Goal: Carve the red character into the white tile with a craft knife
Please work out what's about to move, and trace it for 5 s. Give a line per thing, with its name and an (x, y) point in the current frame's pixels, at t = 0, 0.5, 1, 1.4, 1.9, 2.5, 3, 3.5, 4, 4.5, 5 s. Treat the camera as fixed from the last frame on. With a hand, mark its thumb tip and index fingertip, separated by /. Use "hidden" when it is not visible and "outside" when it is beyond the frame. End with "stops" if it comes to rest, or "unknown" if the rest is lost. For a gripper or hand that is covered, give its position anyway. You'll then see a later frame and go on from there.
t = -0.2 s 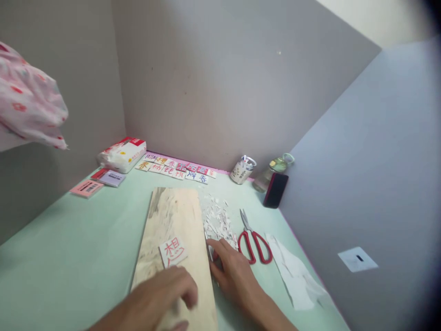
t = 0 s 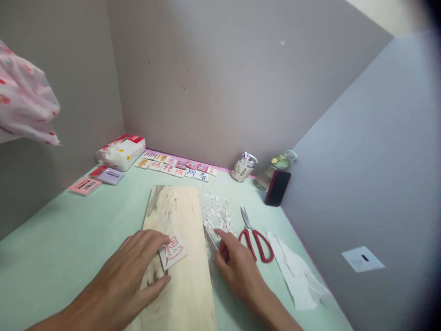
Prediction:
silver craft knife: (214, 242) (200, 271) (204, 273) (200, 275) (218, 266) (212, 276) (205, 280) (206, 283) (208, 284) (211, 284) (214, 280)
left hand: (162, 270)/(170, 249) (168, 263)/(174, 238) (171, 263)/(174, 236) (169, 262)/(176, 237) (162, 263)/(180, 239) (166, 267)/(178, 237) (165, 268)/(177, 238) stops
right hand: (220, 253)/(213, 233) (208, 272)/(200, 268) (209, 278)/(192, 268) (203, 276)/(188, 270) (215, 260)/(208, 256) (190, 267)/(189, 273) (190, 268)/(183, 272) (188, 270)/(182, 277) (189, 269)/(185, 277) (190, 271)/(187, 280) (192, 269)/(189, 279)

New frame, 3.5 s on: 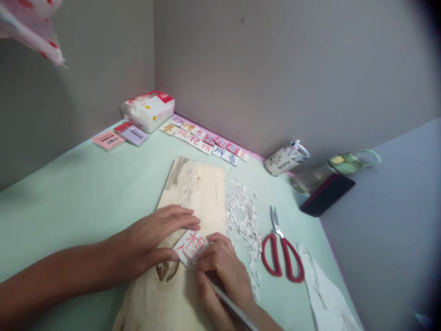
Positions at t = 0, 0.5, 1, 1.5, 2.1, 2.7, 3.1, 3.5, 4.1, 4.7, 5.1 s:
white tile with red character: (192, 246) (193, 248) (194, 248) (193, 249) (193, 249) (190, 248) (185, 256) stops
silver craft knife: (229, 302) (231, 304) (235, 305) (240, 304) (243, 303) (233, 315) (236, 330) (240, 324) (235, 327) outside (242, 329)
left hand: (178, 256)/(196, 225) (181, 254)/(196, 226) (178, 253)/(195, 226) (179, 254)/(195, 226) (179, 254)/(195, 227) (181, 262)/(191, 233) (184, 285)/(194, 236) (179, 270)/(192, 238) (181, 273)/(192, 237) (185, 269)/(192, 237) (182, 265)/(190, 236)
right hand: (205, 271)/(199, 281) (207, 270)/(202, 283) (208, 273)/(204, 287) (211, 273)/(207, 288) (214, 273)/(210, 289) (210, 283)/(210, 294) (214, 287)/(212, 301) (215, 284)/(216, 301) (214, 287)/(213, 303) (217, 288)/(217, 308) (220, 285)/(219, 303)

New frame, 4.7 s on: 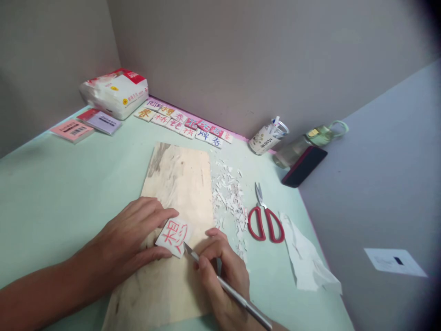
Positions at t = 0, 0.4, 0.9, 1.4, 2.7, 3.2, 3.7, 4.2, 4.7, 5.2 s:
silver craft knife: (226, 286) (228, 284) (225, 275) (207, 261) (197, 272) (178, 259) (178, 249) (191, 256) (226, 238) (243, 244)
left hand: (174, 246)/(179, 217) (172, 243)/(178, 217) (171, 243)/(177, 216) (170, 243)/(178, 216) (168, 243)/(174, 215) (158, 234)/(171, 213) (155, 228)/(171, 212) (163, 235)/(174, 213) (164, 239)/(175, 215) (163, 240)/(175, 217)
right hand: (205, 257)/(205, 272) (207, 254)/(207, 268) (201, 252)/(195, 253) (179, 246)/(185, 235) (184, 245)/(182, 251) (171, 244)/(170, 249) (166, 245)/(168, 248) (183, 235)/(183, 238) (214, 225)/(207, 224) (231, 226)/(222, 226)

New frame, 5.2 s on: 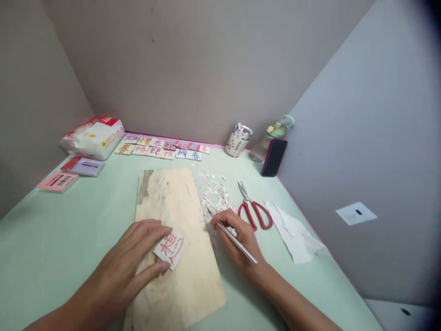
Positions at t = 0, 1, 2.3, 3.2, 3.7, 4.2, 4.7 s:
silver craft knife: (232, 237) (229, 241) (207, 265) (207, 260) (217, 244) (207, 261) (210, 255)
left hand: (164, 257)/(170, 233) (169, 264)/(180, 260) (180, 259)/(177, 227) (177, 256)/(177, 227) stops
right hand: (219, 226)/(212, 228) (229, 255)/(214, 221) (212, 266)/(196, 263) (214, 264)/(196, 253) (221, 246)/(208, 238) (211, 265)/(196, 256) (214, 258)/(201, 250)

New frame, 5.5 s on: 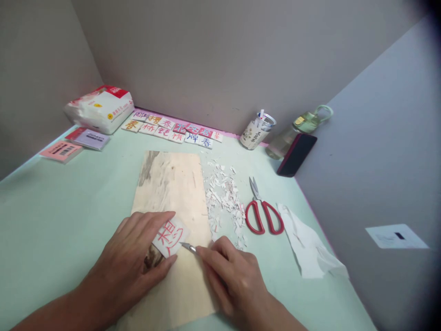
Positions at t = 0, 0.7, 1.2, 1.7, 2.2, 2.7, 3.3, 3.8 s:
silver craft knife: (207, 259) (208, 255) (209, 254) (209, 253) (205, 257) (207, 254) (207, 252) (219, 237)
right hand: (210, 262)/(195, 250) (212, 257)/(198, 246) (212, 257)/(198, 246) (213, 259)/(199, 248) (209, 261)/(194, 248) (214, 259)/(198, 246) (215, 255)/(199, 244) (223, 241)/(209, 233)

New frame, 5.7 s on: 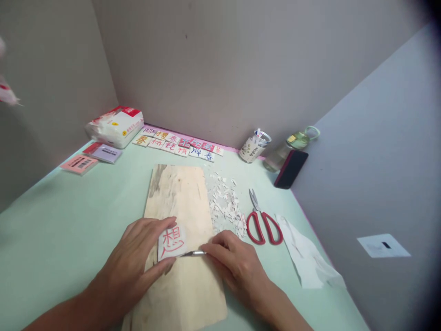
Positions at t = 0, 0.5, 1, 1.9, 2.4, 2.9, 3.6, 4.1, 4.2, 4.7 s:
left hand: (169, 249)/(174, 222) (173, 250)/(176, 222) (173, 250)/(178, 223) (176, 250)/(177, 223) (176, 250)/(176, 223) (176, 250)/(177, 224) (176, 251)/(180, 225) stops
right hand: (214, 254)/(200, 250) (214, 254)/(201, 250) (213, 254)/(201, 254) (211, 253)/(199, 251) (211, 253)/(197, 251) (211, 250)/(197, 248) (211, 249)/(197, 248) (211, 243)/(201, 244) stops

